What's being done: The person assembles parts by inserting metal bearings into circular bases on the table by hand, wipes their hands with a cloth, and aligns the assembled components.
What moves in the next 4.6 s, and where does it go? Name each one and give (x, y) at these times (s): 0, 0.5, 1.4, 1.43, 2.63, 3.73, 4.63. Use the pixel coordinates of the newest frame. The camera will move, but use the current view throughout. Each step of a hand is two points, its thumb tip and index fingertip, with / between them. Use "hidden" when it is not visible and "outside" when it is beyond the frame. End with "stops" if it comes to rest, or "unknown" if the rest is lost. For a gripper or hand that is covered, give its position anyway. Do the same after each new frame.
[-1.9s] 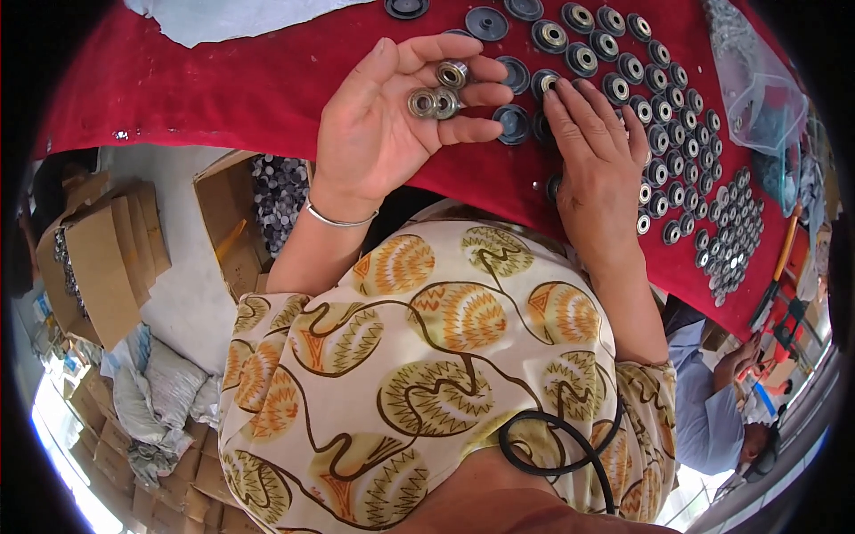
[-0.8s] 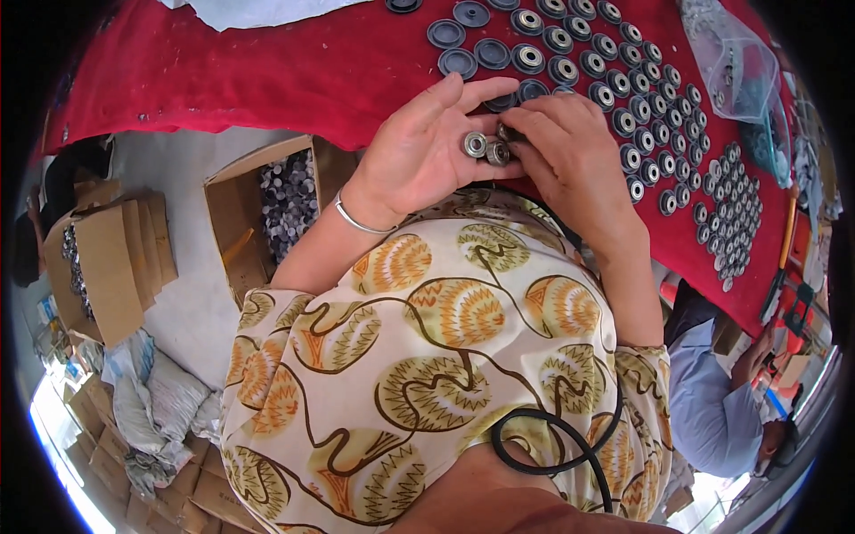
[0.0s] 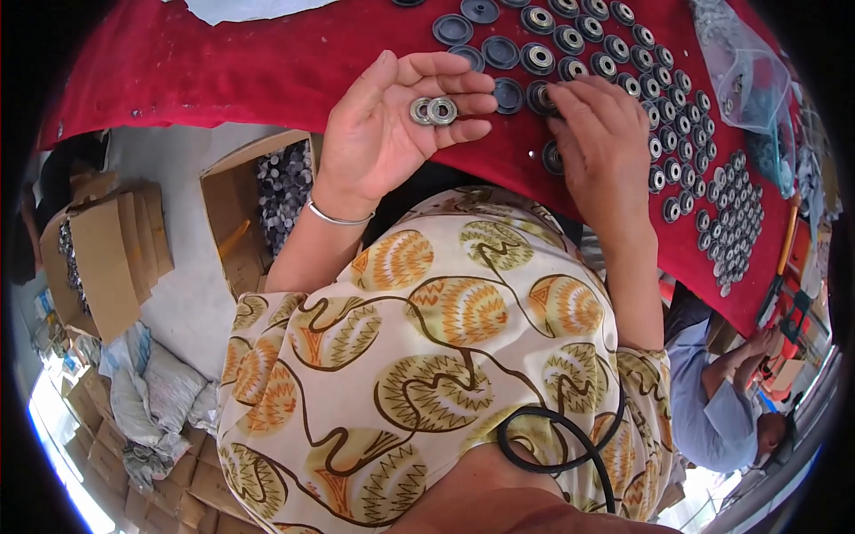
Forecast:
silver metal bearing: (545, 96) (519, 54) stops
silver metal bearing: (442, 109) (459, 98) (516, 96) (514, 95) hidden (479, 46) (479, 46)
silver metal bearing: (422, 111) (438, 103) (401, 88) (401, 90) (406, 83) (507, 50) (494, 48)
left hand: (373, 50)/(463, 57) (387, 37)/(479, 39) (334, 39)/(423, 22) (337, 40)/(425, 23) (338, 33)/(432, 18) (293, 32)/(379, 1) (299, 26)/outside
right hand: (563, 122)/(555, 87) (562, 125)/(548, 92) (528, 109)/(524, 78) (526, 108)/(523, 77) (530, 126)/(503, 91) (515, 63)/(508, 36) (533, 89)/(503, 53)

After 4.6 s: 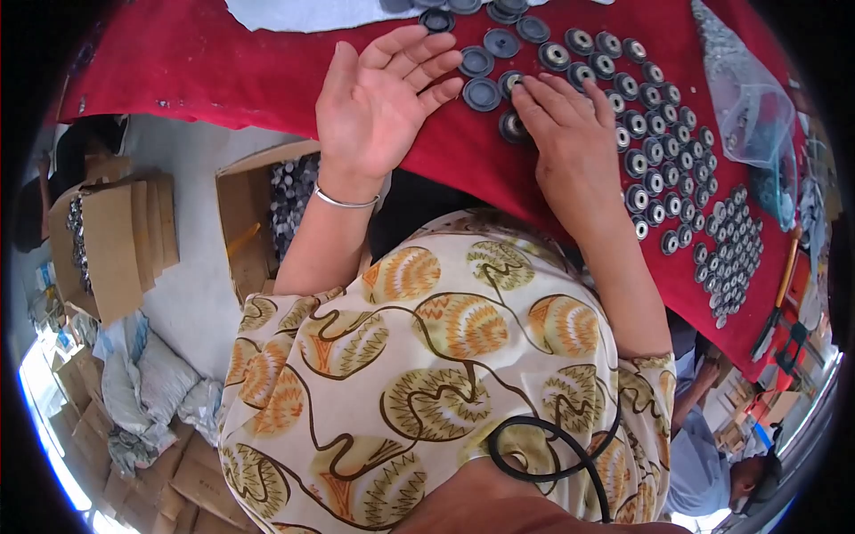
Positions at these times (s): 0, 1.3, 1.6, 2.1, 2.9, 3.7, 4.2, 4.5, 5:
silver metal bearing: (514, 83) (489, 41) stops
left hand: (332, 43)/(414, 26) (485, 22)/(508, 0) (459, 39)/(461, 29) (370, 167)/(370, 174) (372, 174)/(367, 172) (357, 174)/(358, 170) (375, 201)/(372, 192) (366, 219)/(376, 205) (522, 143)/(570, 81)
right hand: (548, 124)/(523, 87) (608, 190)/(610, 169) (604, 200)/(608, 181) (569, 189)/(569, 171) (572, 186)/(577, 170) (583, 185)/(588, 169) (592, 187)/(594, 170) (604, 182)/(604, 164) (574, 161)/(576, 134)

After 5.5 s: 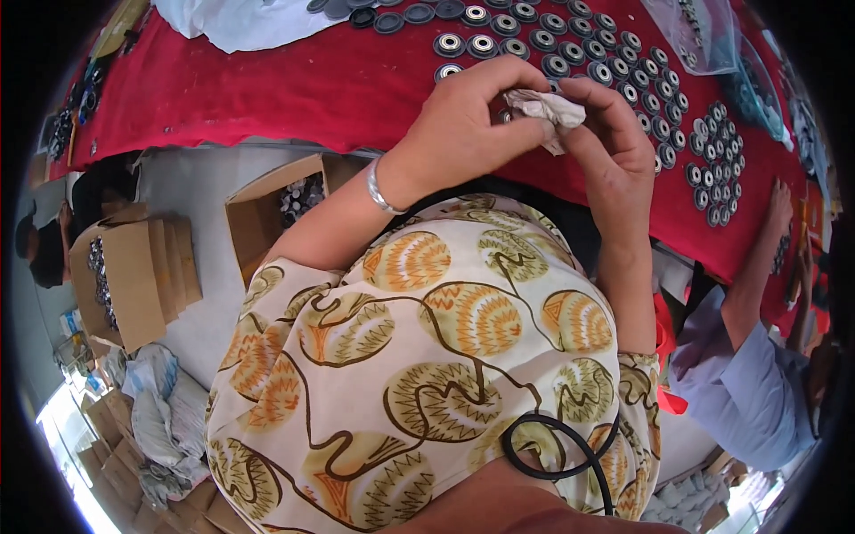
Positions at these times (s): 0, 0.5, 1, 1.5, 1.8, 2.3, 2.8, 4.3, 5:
crumpled white cloth: (545, 113) (551, 84) hidden hidden hidden hidden hidden hidden (769, 402)
left hand: (533, 114)/(542, 91) (490, 44)/(516, 42) (557, 367)/(608, 356) (549, 368)/(569, 363) (534, 348)/(562, 341) (506, 315)/(557, 304) (511, 300)/(557, 283) (640, 278)/(665, 247) (635, 264)/(677, 252)
right hand: (569, 121)/(568, 82) (608, 136)/(604, 98) (748, 432)/(727, 452) (729, 410)/(719, 418) (732, 398)/(724, 400) (721, 397)/(716, 389) (722, 348)/(718, 328) (635, 386)/(625, 387) (640, 264)/(640, 246)

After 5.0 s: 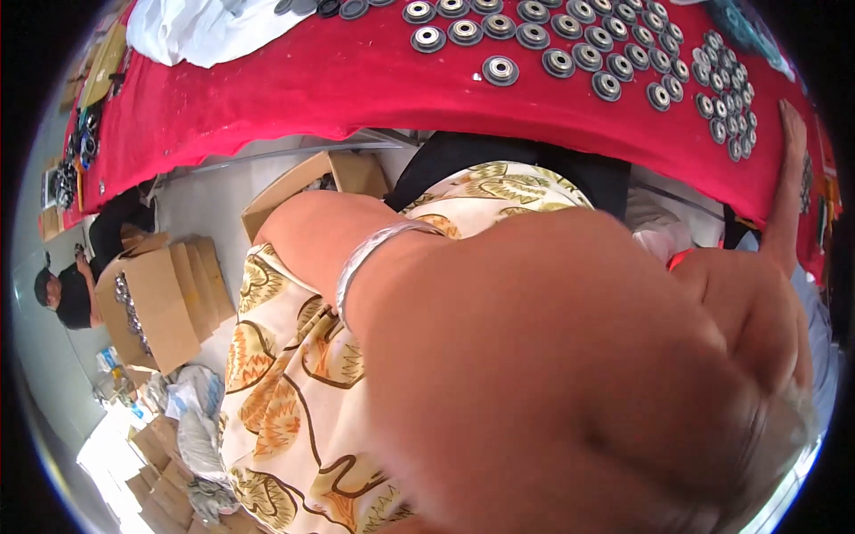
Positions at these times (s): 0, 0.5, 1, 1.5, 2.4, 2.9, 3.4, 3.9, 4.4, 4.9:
crumpled white cloth: (788, 434) (350, 172) hidden hidden hidden hidden hidden hidden hidden hidden
batch of grey wheels with bearings: (725, 96) (725, 96) (725, 96) (725, 96) (725, 96) (754, 108) (766, 116) (789, 149) (790, 160) (791, 157)
left hand: (590, 232)/(652, 207) (353, 192)/(351, 171) (410, 201)/(407, 204) (403, 207)/(406, 185) (406, 185)/(408, 177) (358, 229)/(361, 218) (345, 158)/(358, 153) (312, 129)/(316, 104) stops
right hand: (621, 227)/(616, 204) (581, 204)/(556, 159) (563, 210)/(541, 178) (528, 205)/(509, 178) (659, 107)/(660, 84) (682, 99)/(703, 71) (729, 126)/(738, 102) (719, 71)/(731, 56) (736, 68)/(743, 55) (706, 73)/(711, 48)

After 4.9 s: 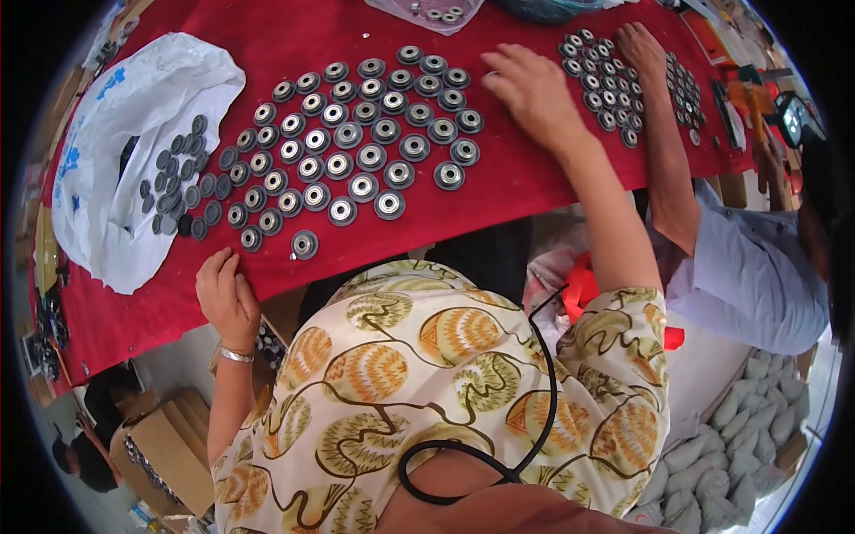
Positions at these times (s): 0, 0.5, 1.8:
cluster of grey wheels with bearings: (427, 116) (427, 116) (560, 70)
left hand: (238, 273)/(235, 254) (239, 265)/(238, 250) (522, 60)/(527, 41)
right hand: (497, 81)/(495, 55) (485, 84)/(482, 57) (507, 133)/(496, 100)

